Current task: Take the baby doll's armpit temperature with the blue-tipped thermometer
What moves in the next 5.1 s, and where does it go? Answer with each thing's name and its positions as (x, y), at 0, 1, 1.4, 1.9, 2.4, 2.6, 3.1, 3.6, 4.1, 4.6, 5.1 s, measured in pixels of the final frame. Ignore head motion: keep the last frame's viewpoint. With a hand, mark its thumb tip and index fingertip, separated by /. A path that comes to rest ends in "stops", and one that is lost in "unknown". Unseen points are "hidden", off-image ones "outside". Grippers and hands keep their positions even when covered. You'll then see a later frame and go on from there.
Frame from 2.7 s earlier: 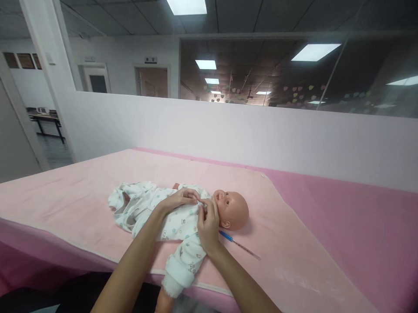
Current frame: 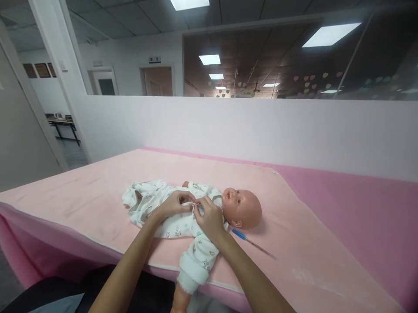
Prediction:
left hand: (192, 207)/(196, 203) (192, 204)/(195, 199) (193, 201)/(196, 198) (194, 201)/(196, 200) (195, 200)/(196, 200) (194, 200)/(195, 200) (192, 201)/(196, 200) (189, 196)/(192, 196) (174, 208)/(178, 204) stops
right hand: (198, 204)/(195, 205) (196, 204)/(194, 201) (194, 206)/(194, 201) (195, 206)/(193, 200) (195, 206)/(192, 200) (195, 206)/(192, 200) (195, 205)/(194, 201) (196, 205)/(194, 202) (176, 207)/(177, 204) (180, 206)/(180, 205) (180, 204)/(181, 204)

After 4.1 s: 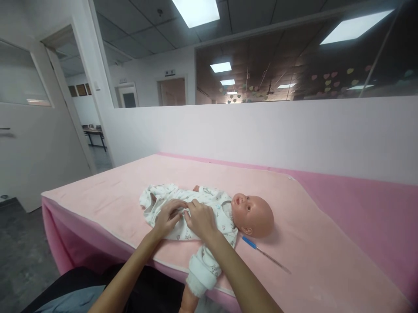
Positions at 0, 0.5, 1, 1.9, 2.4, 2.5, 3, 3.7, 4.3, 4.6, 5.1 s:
blue-tipped thermometer: (265, 254) (265, 254) (265, 254) (265, 254) (265, 254) (265, 254) (265, 254) (268, 259) (237, 181) (236, 189) (278, 263)
white patterned baby onesie: (185, 225) (186, 226) (186, 225) (186, 225) (186, 224) (186, 224) (185, 224) (196, 220) stops
left hand: (184, 210)/(188, 207) (184, 211)/(188, 208) (184, 210)/(187, 207) (180, 204)/(184, 203) (184, 211)/(188, 207) (182, 210)/(188, 206) (183, 207)/(187, 202) (220, 185)/(221, 184) (216, 189)/(218, 189) (216, 190)/(220, 189) (218, 208)/(221, 209)
right hand: (186, 210)/(187, 207) (190, 209)/(190, 208) (190, 207)/(191, 208) (191, 206)/(191, 208) (191, 207)/(191, 208) (191, 207)/(191, 208) (192, 207)/(191, 207) (285, 261)/(282, 272) (249, 171)/(265, 189) (251, 172)/(271, 193) (287, 249)/(302, 276)

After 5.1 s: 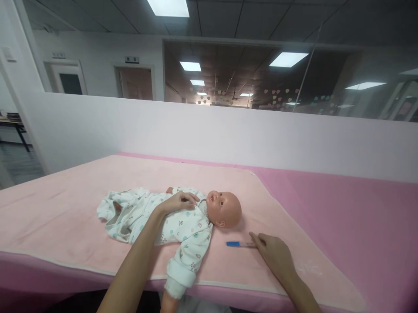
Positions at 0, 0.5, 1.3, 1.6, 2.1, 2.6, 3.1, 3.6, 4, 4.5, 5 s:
left hand: (194, 207)/(197, 207) (193, 206)/(195, 206) (192, 203)/(198, 201) (192, 201)/(196, 201) (178, 207)/(181, 208) (176, 212)/(180, 208) (178, 206)/(182, 205) (178, 209)/(182, 206) (178, 211)/(180, 208) (159, 218)/(162, 211) (157, 211)/(159, 211)
right hand: (252, 231)/(262, 250) (205, 205)/(201, 208) (194, 205)/(187, 194) (195, 204)/(188, 194) (182, 207)/(177, 205) (185, 206)/(176, 202) (181, 208)/(180, 205) (181, 207)/(182, 208) stops

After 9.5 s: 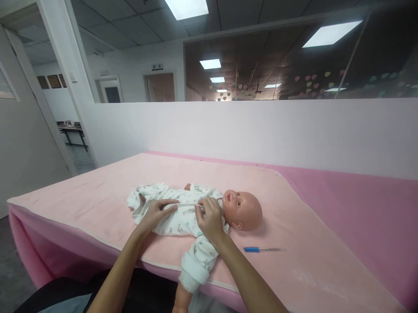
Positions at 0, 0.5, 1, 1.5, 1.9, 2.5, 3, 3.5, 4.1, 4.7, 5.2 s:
blue-tipped thermometer: (265, 250) (265, 250) (265, 250) (265, 250) (265, 250) (265, 250) (265, 250) (265, 250) (265, 250) (269, 250) (211, 192)
left hand: (177, 206)/(179, 202) (178, 207)/(179, 200) (178, 208)/(179, 200) (177, 207)/(179, 203) (175, 203)/(178, 202) (172, 203)/(175, 201) (172, 205)/(174, 199) (170, 205)/(172, 199) (183, 188)/(185, 180) (209, 195)/(212, 192) (202, 184)/(201, 177)
right hand: (198, 205)/(198, 208) (200, 206)/(198, 207) (204, 206)/(197, 206) (204, 205)/(198, 206) (204, 205)/(198, 205) (203, 205)/(199, 206) (209, 205)/(201, 201) (213, 203)/(205, 195) (222, 224)/(209, 213) (294, 260)/(289, 263) (220, 193)/(213, 196)

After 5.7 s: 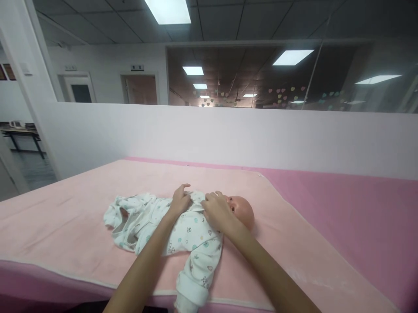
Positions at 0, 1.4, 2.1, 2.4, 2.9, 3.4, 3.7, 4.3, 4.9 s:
left hand: (188, 197)/(191, 186) (193, 202)/(193, 201) stops
right hand: (207, 206)/(206, 212) (242, 195)/(236, 199) (244, 193)/(237, 196) (245, 192)/(237, 195) (243, 193)/(234, 199) (244, 193)/(236, 197) (242, 194)/(233, 198) (245, 192)/(237, 194) (243, 194)/(235, 199)

